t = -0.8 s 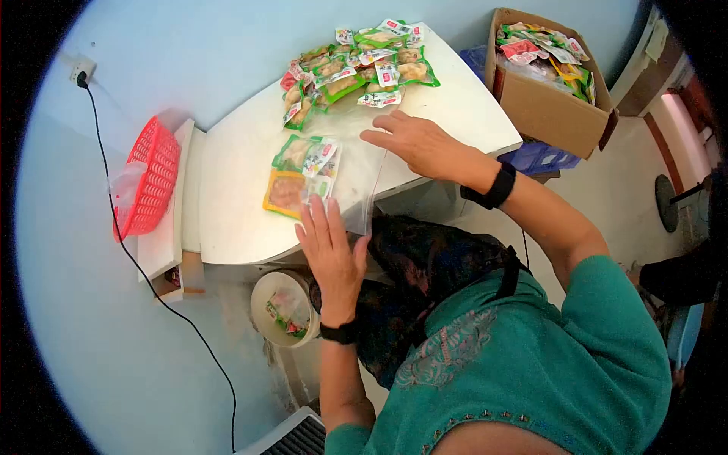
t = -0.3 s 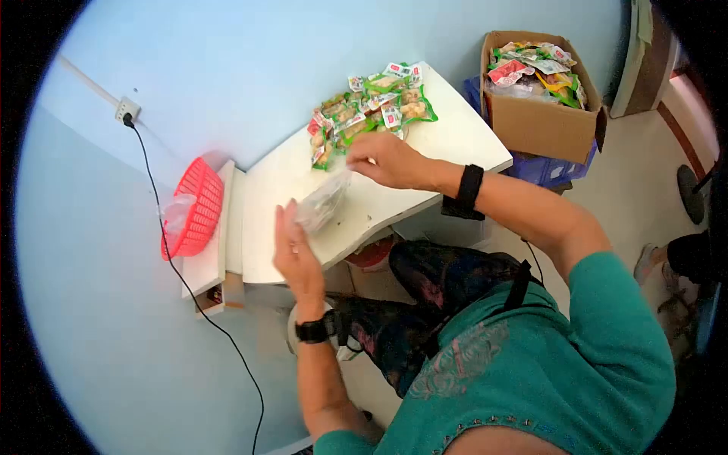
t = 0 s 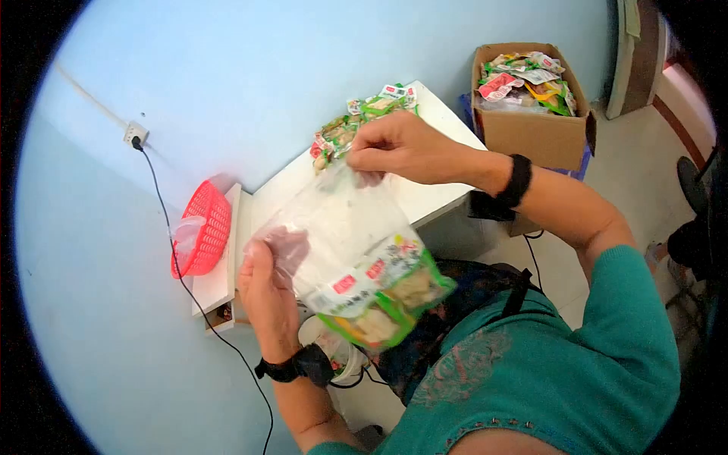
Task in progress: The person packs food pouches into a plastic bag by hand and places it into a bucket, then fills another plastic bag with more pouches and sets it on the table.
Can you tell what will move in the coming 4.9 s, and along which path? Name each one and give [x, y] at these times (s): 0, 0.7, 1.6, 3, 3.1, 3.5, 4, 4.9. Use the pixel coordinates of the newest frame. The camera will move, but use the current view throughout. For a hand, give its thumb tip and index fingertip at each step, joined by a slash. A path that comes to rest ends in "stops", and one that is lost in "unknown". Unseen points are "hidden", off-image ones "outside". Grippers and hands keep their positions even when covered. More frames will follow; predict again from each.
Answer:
clear zip bag of food pouches: [355, 259] [395, 165] [421, 169] [387, 217] [380, 241] [396, 297] [395, 278] [398, 279]
left hand: [258, 242]/[280, 231] [335, 173]/[337, 166] [386, 133]/[382, 134] [328, 230]/[323, 234] [319, 257]/[315, 263] [354, 297]/[354, 300] [370, 288]/[369, 287] [386, 285]/[380, 287]
right hand: [353, 162]/[360, 172] [403, 102]/[407, 115] [420, 121]/[426, 124] [382, 166]/[383, 168] [376, 197]/[379, 201] [390, 255]/[393, 261] [398, 253]/[404, 258] [397, 272]/[397, 269]

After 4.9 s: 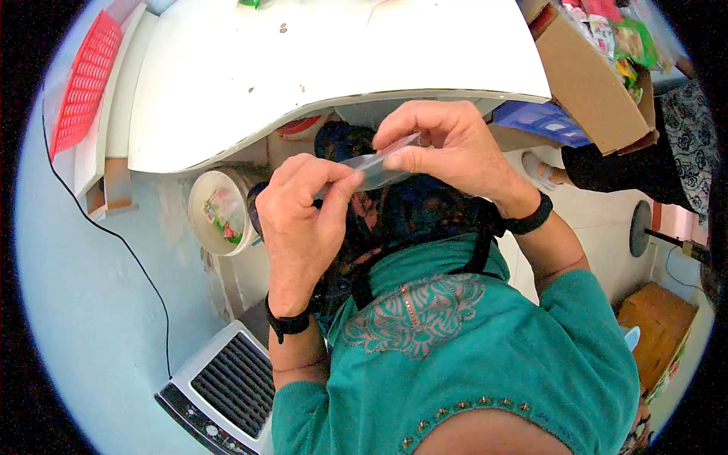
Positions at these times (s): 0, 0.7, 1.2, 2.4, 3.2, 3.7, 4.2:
clear zip bag of food pouches: [379, 168] [349, 175] [327, 190] [254, 258] [269, 272] [273, 274] [299, 279]
left hand: [354, 176]/[343, 178] [300, 193]/[297, 186] [294, 215]/[281, 199] [237, 278]/[229, 280] [236, 306]/[231, 302] [248, 254]/[253, 258] [289, 250]/[283, 250]
right hand: [387, 156]/[386, 150] [385, 147]/[387, 149] [358, 162]/[363, 163] [267, 247]/[257, 241] [303, 271]/[277, 262] [316, 279]/[297, 277] [319, 261]/[267, 251]

